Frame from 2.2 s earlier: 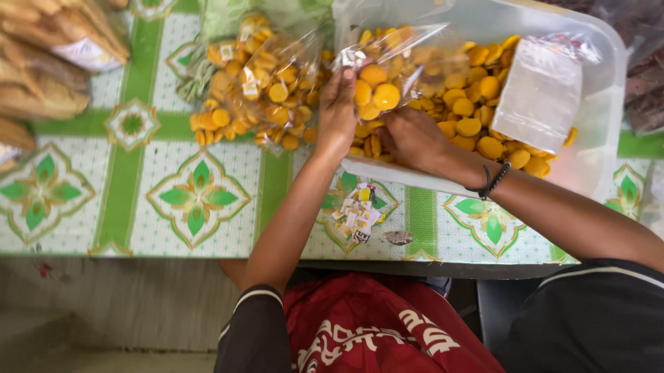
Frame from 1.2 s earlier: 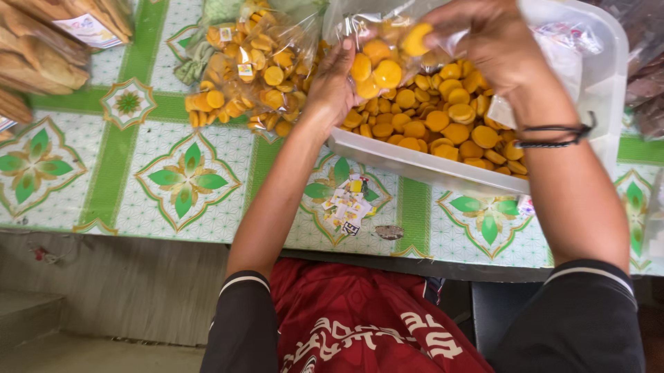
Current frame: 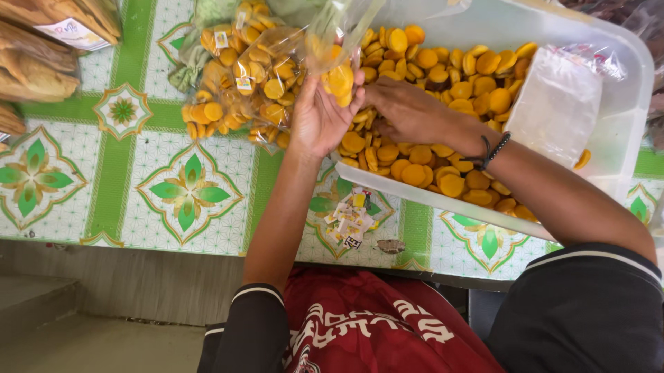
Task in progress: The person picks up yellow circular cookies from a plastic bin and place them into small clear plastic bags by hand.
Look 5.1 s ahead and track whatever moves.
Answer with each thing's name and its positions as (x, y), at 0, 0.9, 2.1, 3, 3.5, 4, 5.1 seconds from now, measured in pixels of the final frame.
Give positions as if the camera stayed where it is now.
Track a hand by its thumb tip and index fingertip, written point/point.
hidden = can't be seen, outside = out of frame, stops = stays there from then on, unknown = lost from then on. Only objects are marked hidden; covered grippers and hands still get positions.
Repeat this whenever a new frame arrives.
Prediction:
clear plastic cookie bag: (338, 52) (347, 55) (343, 60) (380, 69) (381, 114) (378, 78) (358, 71)
translucent plastic bin of cookies: (490, 112) (490, 112) (490, 112) (491, 111) (472, 124) stops
left hand: (312, 70)/(336, 45) (312, 61)/(342, 52) (313, 67)/(336, 53) (350, 69)/(374, 63) (340, 119)/(362, 104) (345, 75)/(367, 68) (329, 74)/(352, 70)
right hand: (378, 132)/(360, 106) (376, 119)/(360, 88) (408, 104)/(397, 84) (417, 118)/(395, 93) (404, 150)/(385, 130) (391, 160)/(374, 148) (392, 124)/(382, 112)

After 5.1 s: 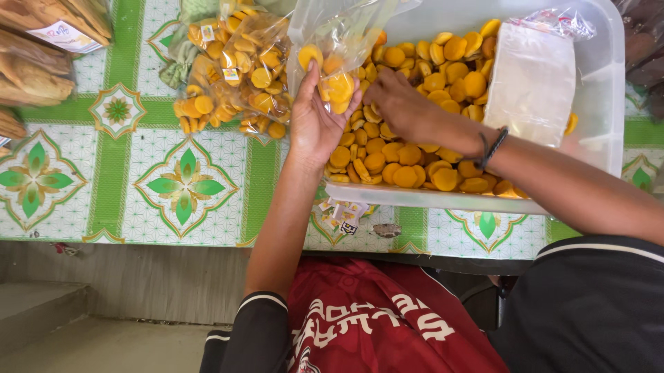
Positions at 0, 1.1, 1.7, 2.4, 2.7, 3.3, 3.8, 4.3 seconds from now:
clear plastic cookie bag: (337, 60) (337, 56) (347, 54) (352, 64) (350, 63) (354, 66) (358, 68) (365, 66)
handful of yellow cookies: hidden hidden hidden (429, 53) (398, 106) (383, 107) (443, 36) (442, 45)
left hand: (308, 65)/(332, 60) (309, 63)/(335, 56) (306, 62)/(342, 57) (315, 62)/(343, 55) (314, 64)/(342, 56) (319, 65)/(344, 57) (327, 68)/(346, 56) (340, 73)/(345, 57)
right hand: (379, 112)/(368, 101) (361, 82)/(339, 54) (367, 79)/(358, 50) (416, 57)/(419, 37) (393, 122)/(384, 103) (375, 121)/(365, 104) (449, 36)/(447, 14) (451, 41)/(446, 19)

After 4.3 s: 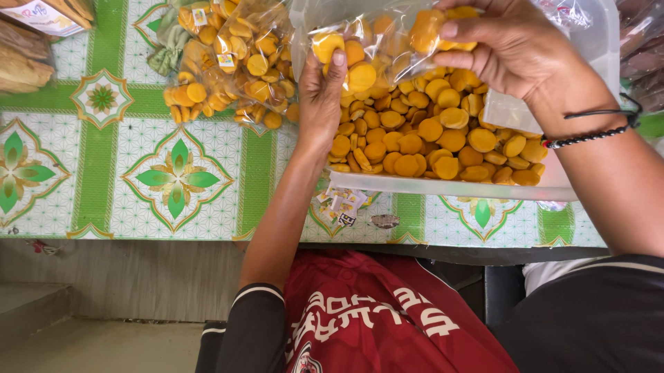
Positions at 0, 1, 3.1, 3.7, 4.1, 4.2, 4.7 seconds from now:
clear plastic cookie bag: (363, 52) (363, 55) (360, 74) (349, 81) (349, 78) (350, 80) (374, 33)
handful of yellow cookies: (442, 30) (455, 50) (359, 73) (349, 81) (349, 78) (350, 79) (368, 33)
left hand: (338, 58)/(343, 43) (324, 53)/(350, 48) (331, 58)/(366, 50) (323, 61)/(344, 59) (323, 60)/(351, 58) (325, 60)/(352, 57) (340, 28)/(378, 33)
right hand: (452, 25)/(447, 3) (440, 77)/(435, 30) (410, 84)/(421, 74) (344, 209)/(348, 193) (340, 208)/(344, 197) (341, 206)/(345, 198) (439, 183)/(438, 183)

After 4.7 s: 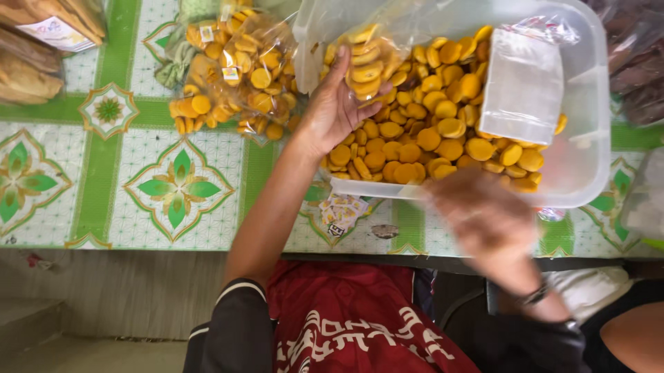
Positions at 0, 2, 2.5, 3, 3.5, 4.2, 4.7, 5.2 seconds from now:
clear plastic cookie bag: (371, 57) hidden (186, 138) (207, 120) (204, 141) stops
clear plastic cookie bag: hidden hidden hidden hidden hidden (439, 63) (426, 83) (379, 133)
left hand: (340, 53)/(375, 57) (333, 78)/(342, 68) (200, 142)/(132, 129) (213, 104)/(160, 92) (502, 141)/(495, 135) (446, 9)/(429, 20) (434, 9)/(426, 29) (417, 23)/(409, 47)

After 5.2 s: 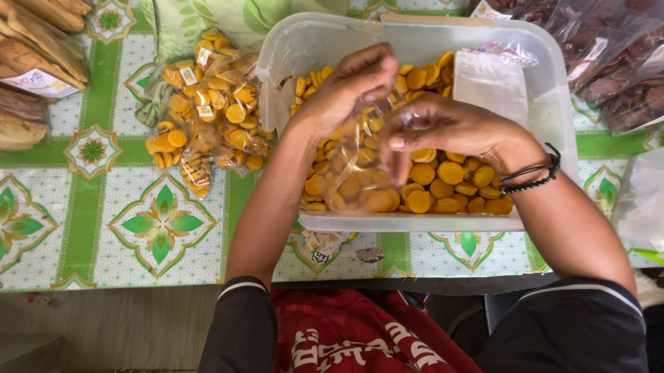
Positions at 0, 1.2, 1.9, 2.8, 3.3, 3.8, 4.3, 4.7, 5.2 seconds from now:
clear plastic cookie bag: (361, 161) (326, 129) (326, 109) (301, 94) (305, 98) (316, 99) stops
left hand: (387, 60)/(384, 80) (310, 106)/(304, 108) (285, 100)/(292, 104) (264, 99)/(276, 99) (266, 100)/(277, 99) (273, 99)/(282, 96) stops
right hand: (401, 120)/(392, 139) (319, 162)/(310, 156) (363, 61)/(358, 70) (307, 107)/(304, 93) (315, 122)/(297, 103) (332, 120)/(325, 112) (305, 121)/(297, 119) (310, 141)/(311, 132) (330, 149)/(307, 137)

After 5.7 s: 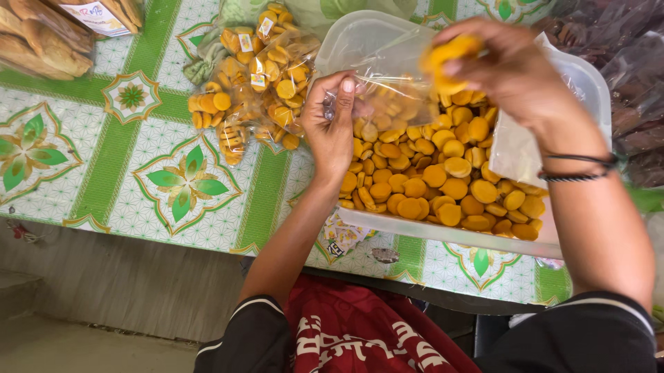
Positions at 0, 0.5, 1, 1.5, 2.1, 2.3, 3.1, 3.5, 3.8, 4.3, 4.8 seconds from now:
clear plastic cookie bag: (389, 93) (402, 91) (397, 91) (418, 96) (415, 95) (413, 100) (350, 76) (348, 75) (349, 75) (353, 67) (355, 71)
handful of yellow cookies: (449, 62) (486, 77) (478, 85) (476, 83) (454, 85) (418, 98) (353, 92) (347, 95) (348, 95) (351, 88) (354, 94)
left hand: (351, 85)/(354, 77) (357, 87)/(355, 76) (370, 93)/(346, 62) (392, 104)/(373, 60) (392, 109)/(371, 71) (386, 104)/(387, 75) (334, 86)/(351, 53) (328, 87)/(347, 55) (328, 88)/(347, 56) (334, 87)/(353, 50) (341, 87)/(357, 53)
right hand: (443, 75)/(436, 53) (492, 85)/(476, 52) (481, 92)/(467, 62) (475, 102)/(466, 69) (459, 102)/(441, 70) (435, 86)/(425, 71) (410, 106)/(400, 67) (360, 108)/(352, 91) (368, 113)/(354, 96) (377, 108)/(363, 92) (374, 103)/(367, 93)

